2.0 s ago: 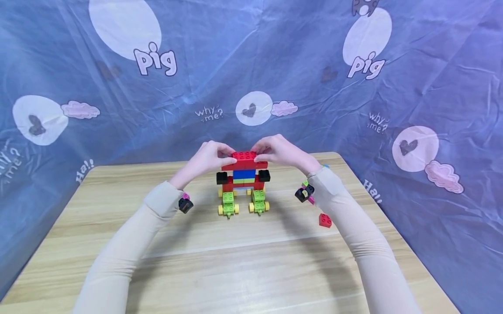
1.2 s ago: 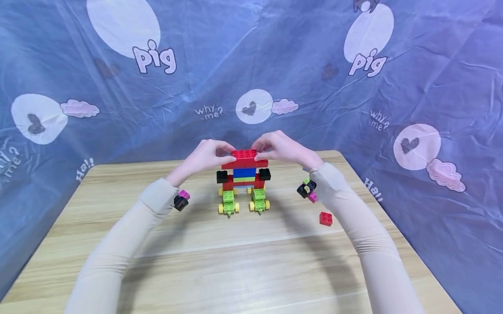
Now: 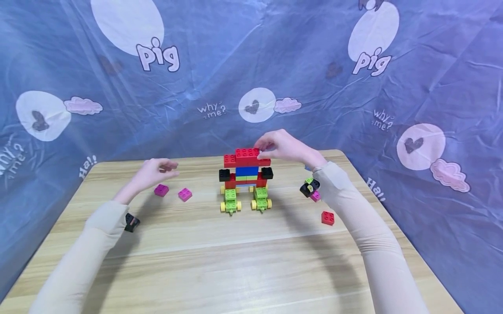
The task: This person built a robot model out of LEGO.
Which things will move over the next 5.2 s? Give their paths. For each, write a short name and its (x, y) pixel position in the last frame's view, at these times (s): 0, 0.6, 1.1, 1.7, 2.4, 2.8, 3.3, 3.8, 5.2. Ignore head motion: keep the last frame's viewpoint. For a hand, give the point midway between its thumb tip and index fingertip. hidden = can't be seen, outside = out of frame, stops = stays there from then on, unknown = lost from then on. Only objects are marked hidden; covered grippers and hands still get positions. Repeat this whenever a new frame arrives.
pink square LEGO brick: (161, 190) (162, 190) (161, 189) (164, 181) (191, 164) (204, 155) (216, 153) (221, 154) (223, 155)
left hand: (180, 170) (163, 188) (164, 192) (165, 182) (192, 164) (206, 156) (219, 153) (224, 154) (227, 157)

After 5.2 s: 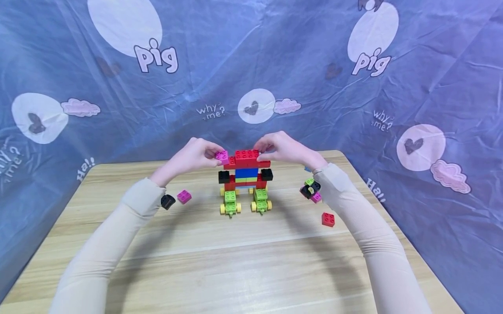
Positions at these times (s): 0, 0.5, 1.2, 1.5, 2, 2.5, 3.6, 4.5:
pink square LEGO brick: (184, 196) (184, 196) (184, 196) (184, 196) (184, 196) (184, 196) (184, 195) (190, 169)
left hand: (226, 158) (228, 158) (228, 158) (224, 157) (212, 161) (184, 182) (185, 198) (190, 169)

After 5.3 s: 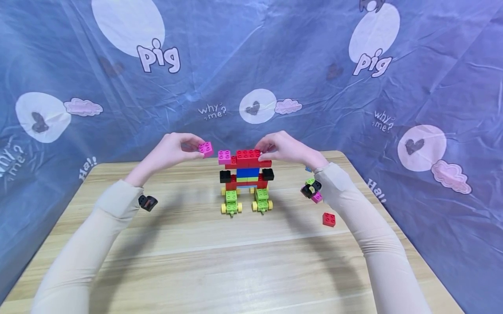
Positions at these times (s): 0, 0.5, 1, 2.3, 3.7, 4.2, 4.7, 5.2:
pink square LEGO brick: (206, 149) (213, 151) (216, 152) stops
left hand: (206, 150) (214, 152) (217, 153) stops
right hand: (262, 155) (262, 156) (262, 156) (249, 155) (233, 157) stops

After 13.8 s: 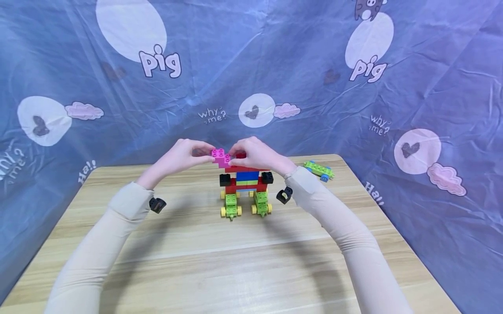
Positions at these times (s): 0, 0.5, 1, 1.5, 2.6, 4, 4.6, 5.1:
pink square LEGO brick: hidden hidden (315, 199) (315, 199) (315, 199) (285, 159) (274, 157) (272, 158)
right hand: (232, 161) (245, 151) (280, 156) (308, 174) (322, 201) (291, 161) (279, 158) (276, 159)

